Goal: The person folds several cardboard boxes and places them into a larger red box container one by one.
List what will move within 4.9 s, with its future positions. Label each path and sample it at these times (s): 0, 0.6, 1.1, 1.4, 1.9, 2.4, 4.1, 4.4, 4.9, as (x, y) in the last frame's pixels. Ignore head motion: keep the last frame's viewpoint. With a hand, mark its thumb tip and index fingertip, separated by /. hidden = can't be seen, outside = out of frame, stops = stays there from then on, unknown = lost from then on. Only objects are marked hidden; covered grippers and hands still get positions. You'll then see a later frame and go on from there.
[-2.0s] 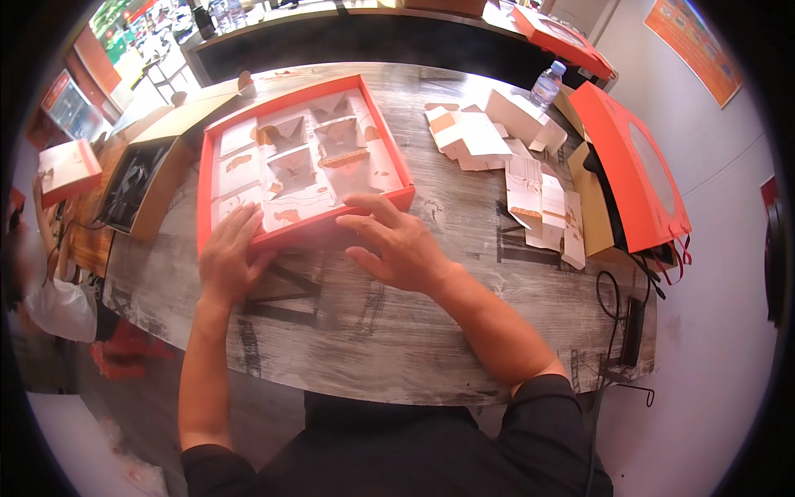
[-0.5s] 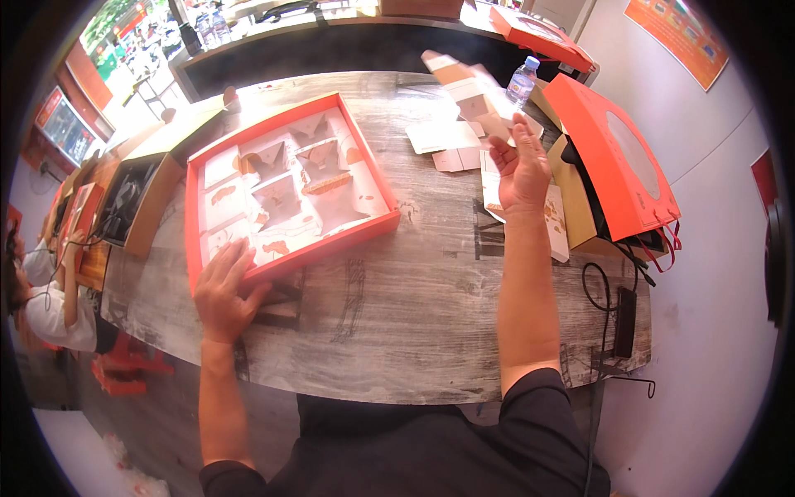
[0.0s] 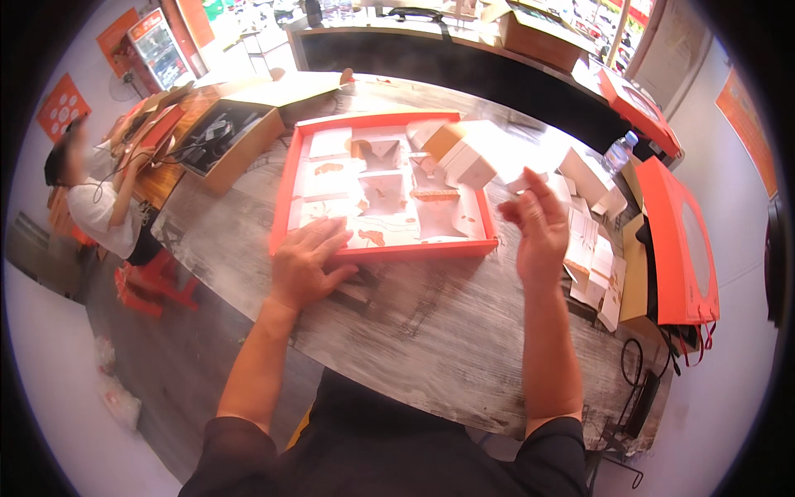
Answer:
small white carton with leaf print: (487, 154) (391, 187) (450, 237) (442, 261) (441, 272) (442, 275) (430, 272) (423, 274) (423, 268)
left hand: (353, 266)/(347, 229) (393, 190)/(386, 169) (453, 270)/(423, 194) (444, 259)/(435, 232) (431, 247)/(429, 242) (438, 253)/(434, 226) (423, 245)/(429, 210) (414, 238)/(428, 209) (427, 244)/(433, 216)
right hand: (525, 197)/(523, 172) (414, 281)/(414, 263) (495, 244)/(500, 209) (494, 243)/(481, 233) (485, 247)/(489, 231) (484, 246)/(480, 227) (475, 252)/(481, 247) (462, 253)/(471, 247) (461, 259)/(466, 253)

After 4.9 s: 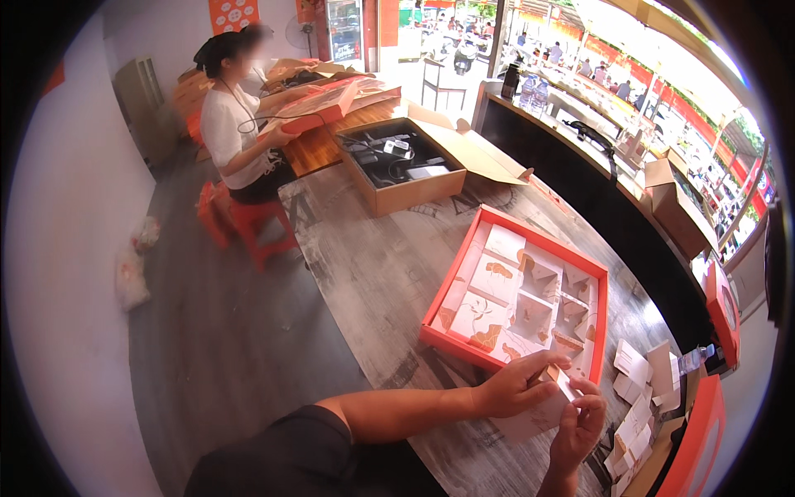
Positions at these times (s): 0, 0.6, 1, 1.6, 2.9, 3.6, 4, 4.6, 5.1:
small white carton with leaf print: (542, 403) (539, 409) (539, 411) (536, 415) (587, 386) (570, 370) (571, 380) (565, 379) (562, 380)
left hand: (553, 385)/(565, 362) (549, 381)/(565, 363) (548, 378)/(566, 367) (550, 383)/(567, 377) (555, 405)/(570, 358) (548, 381)/(561, 362) (551, 383)/(554, 372) (552, 378)/(567, 352) (540, 385)/(563, 357)
right hand: (568, 408)/(574, 405) (556, 410)/(564, 402) (563, 410)/(568, 390) (572, 409)/(572, 393) (621, 401)/(608, 368) (565, 402)/(588, 372) (562, 404)/(582, 380) (568, 401)/(592, 376) (575, 399)/(580, 386)

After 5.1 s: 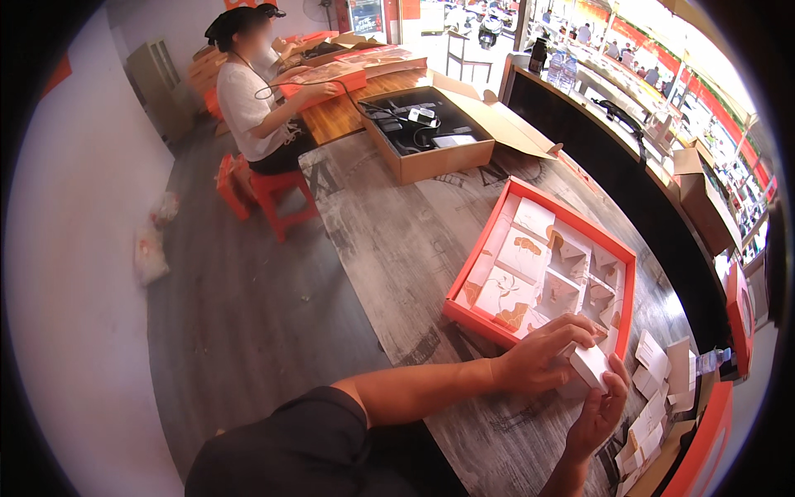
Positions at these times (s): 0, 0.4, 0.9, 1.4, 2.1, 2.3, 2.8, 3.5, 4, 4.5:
small white carton with leaf print: (586, 368) (587, 364) (583, 363) (579, 365) (582, 355) (575, 352) (565, 353) (567, 254) (573, 256) (564, 262)
left hand: (565, 371)/(591, 344) (563, 373)/(599, 335) (562, 368)/(598, 327) (566, 358)/(598, 326) (547, 369)/(578, 330) (547, 371)/(572, 336) (546, 375)/(558, 347) (560, 262)/(570, 240) (559, 269)/(575, 247) (582, 284)/(595, 249)
right hand: (597, 390)/(604, 376) (594, 390)/(601, 385) (592, 388)/(597, 381) (586, 391)/(591, 385) (580, 389)/(597, 367) (579, 385)/(586, 369) (568, 382)/(576, 363) (544, 381)/(563, 351) stops

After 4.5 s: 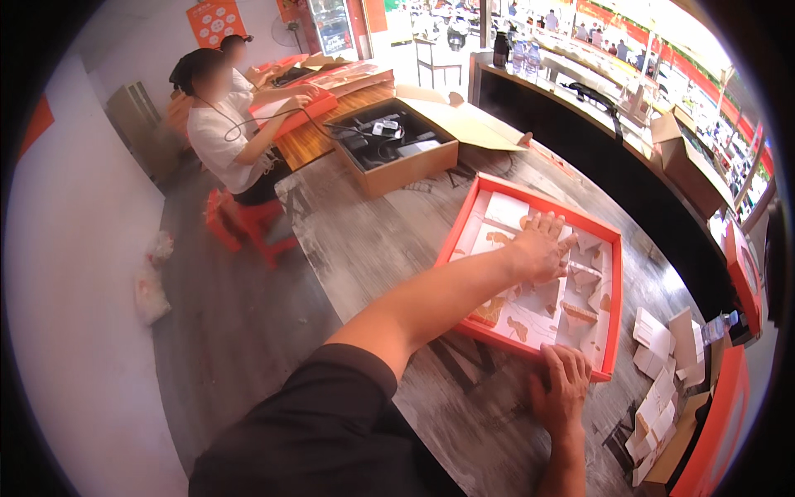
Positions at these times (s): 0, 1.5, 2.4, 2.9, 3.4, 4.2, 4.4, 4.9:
small white carton with gold cloud print: (653, 424) (653, 424) (653, 424) (692, 418) (567, 374) (556, 357) (554, 362) (538, 370)
left hand: (568, 270)/(577, 233) (545, 283)/(555, 229) (535, 365)/(553, 344) (544, 378)/(560, 351) (529, 440)/(570, 331) (527, 343)/(556, 324) (532, 326)/(552, 308) (534, 350)/(548, 325)
right hand: (538, 376)/(548, 345) (536, 377)/(553, 351) (659, 394)/(687, 391) (687, 398)/(714, 386) (531, 400)/(590, 360) (569, 388)/(606, 340) (578, 388)/(608, 348) (559, 383)/(579, 348)

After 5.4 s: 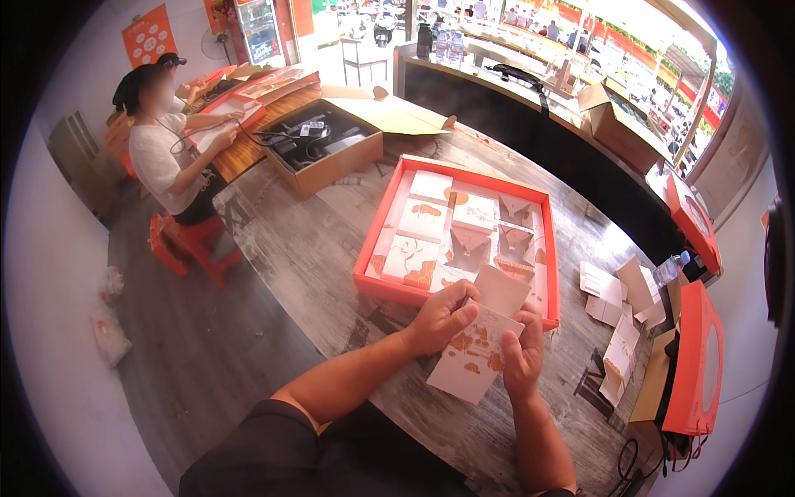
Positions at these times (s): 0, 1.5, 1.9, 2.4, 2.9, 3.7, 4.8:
small white carton with gold cloud print: (479, 340) (473, 343) (477, 346) (474, 346) (480, 350) (510, 344) (486, 328)
left hand: (476, 309)/(476, 307) (465, 311)/(477, 296) (467, 315)/(482, 304) (471, 313)/(480, 310) (486, 322)/(492, 314) (483, 347)/(500, 312) (482, 313)/(476, 303)
right hand: (504, 334)/(509, 320) (497, 330)/(498, 319) (497, 328)/(496, 317) (480, 334)/(491, 320) (499, 333)/(503, 320) (542, 314)/(520, 305) (505, 331)/(510, 320)

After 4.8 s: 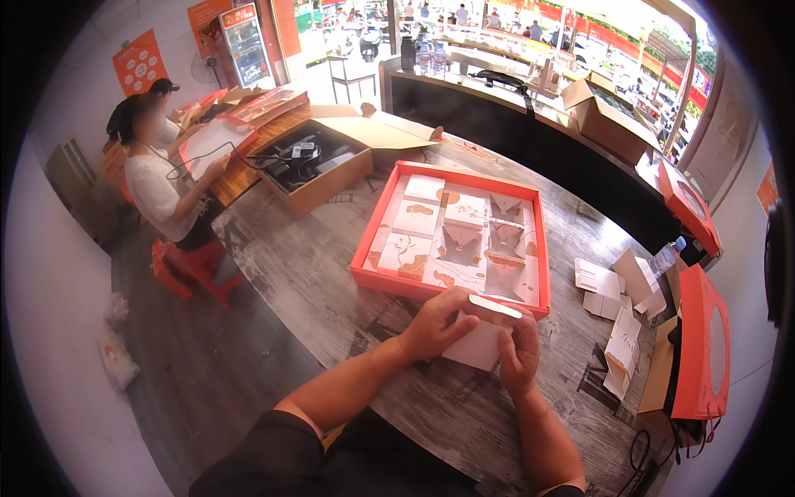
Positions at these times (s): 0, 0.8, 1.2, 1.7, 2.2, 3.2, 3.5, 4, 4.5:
small white carton with gold cloud print: (481, 331) (480, 334) (481, 334) (481, 335) (479, 335) (472, 321) (473, 315) (475, 314) (474, 290)
left hand: (477, 317)/(471, 307) (478, 322)/(487, 309) (477, 324)/(489, 307) (475, 325)/(487, 314) (475, 327)/(483, 318) (465, 356)/(471, 310) (458, 345)/(462, 309) (465, 348)/(461, 307) (451, 316)/(448, 282)
right hand: (501, 332)/(505, 322) (498, 330)/(504, 315) (502, 329)/(503, 315) (503, 330)/(501, 314) (499, 333)/(497, 321) (475, 348)/(469, 344) (484, 339)/(486, 322) (482, 336)/(508, 294) (481, 334)/(504, 294)

